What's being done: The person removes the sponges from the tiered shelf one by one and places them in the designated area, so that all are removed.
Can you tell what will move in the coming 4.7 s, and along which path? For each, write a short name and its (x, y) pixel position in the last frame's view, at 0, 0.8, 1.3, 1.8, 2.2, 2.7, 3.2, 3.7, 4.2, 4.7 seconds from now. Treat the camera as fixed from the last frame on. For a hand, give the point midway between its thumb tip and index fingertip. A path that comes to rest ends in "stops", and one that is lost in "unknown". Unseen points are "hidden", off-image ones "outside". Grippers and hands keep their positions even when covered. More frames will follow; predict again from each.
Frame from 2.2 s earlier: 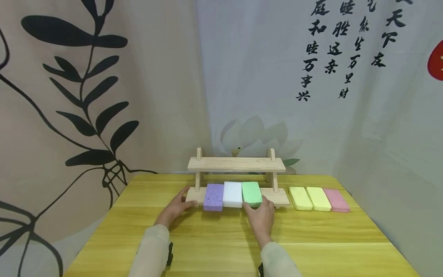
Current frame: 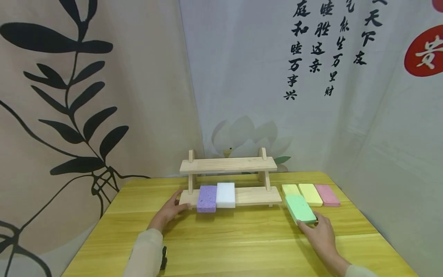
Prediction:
green sponge: (300, 209) (300, 215) (299, 217) stops
right hand: (301, 216) (303, 222) (303, 219) (299, 211) (289, 205) (274, 199) (263, 195) (248, 192) (234, 194) (223, 197)

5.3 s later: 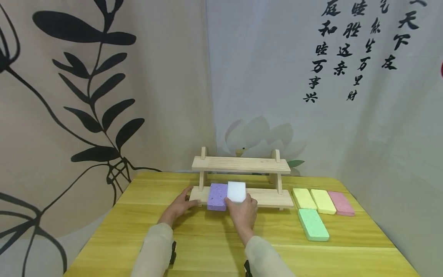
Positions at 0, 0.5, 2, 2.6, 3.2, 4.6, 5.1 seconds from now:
white sponge: (237, 192) (237, 192) (267, 197) (289, 201) (315, 205) (340, 223) (338, 223)
right hand: (232, 197) (232, 197) (266, 201) (288, 205) (314, 210) (339, 226) (338, 227)

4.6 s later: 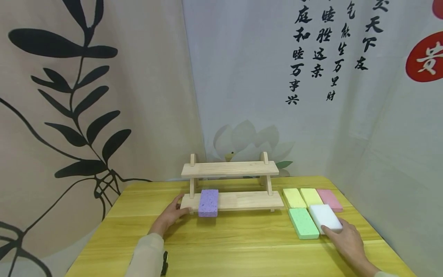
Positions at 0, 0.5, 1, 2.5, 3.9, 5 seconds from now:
right hand: (327, 222) (326, 223) (327, 222) (299, 198) (253, 195) (214, 204)

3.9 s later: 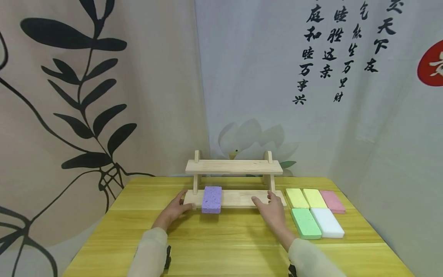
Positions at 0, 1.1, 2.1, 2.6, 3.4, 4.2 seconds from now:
purple sponge: (212, 199) (212, 199) (212, 198) (212, 197) (217, 195) (233, 196)
right hand: (257, 194) (217, 201) (207, 202) (207, 203) (214, 200) (232, 201)

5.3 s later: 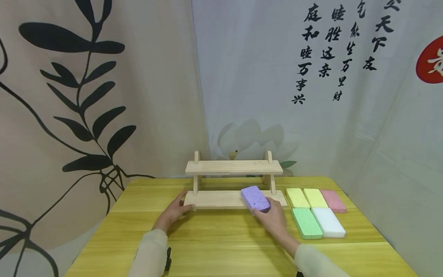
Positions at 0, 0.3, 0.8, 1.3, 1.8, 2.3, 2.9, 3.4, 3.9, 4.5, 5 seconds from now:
purple sponge: (255, 199) (262, 200) (274, 202) (288, 203) (307, 202) (329, 205) (347, 211) (354, 217) (353, 220) (352, 222) (350, 224)
right hand: (255, 204) (261, 205) (275, 206) (289, 207) (307, 206) (331, 208) (349, 214) (355, 220) stops

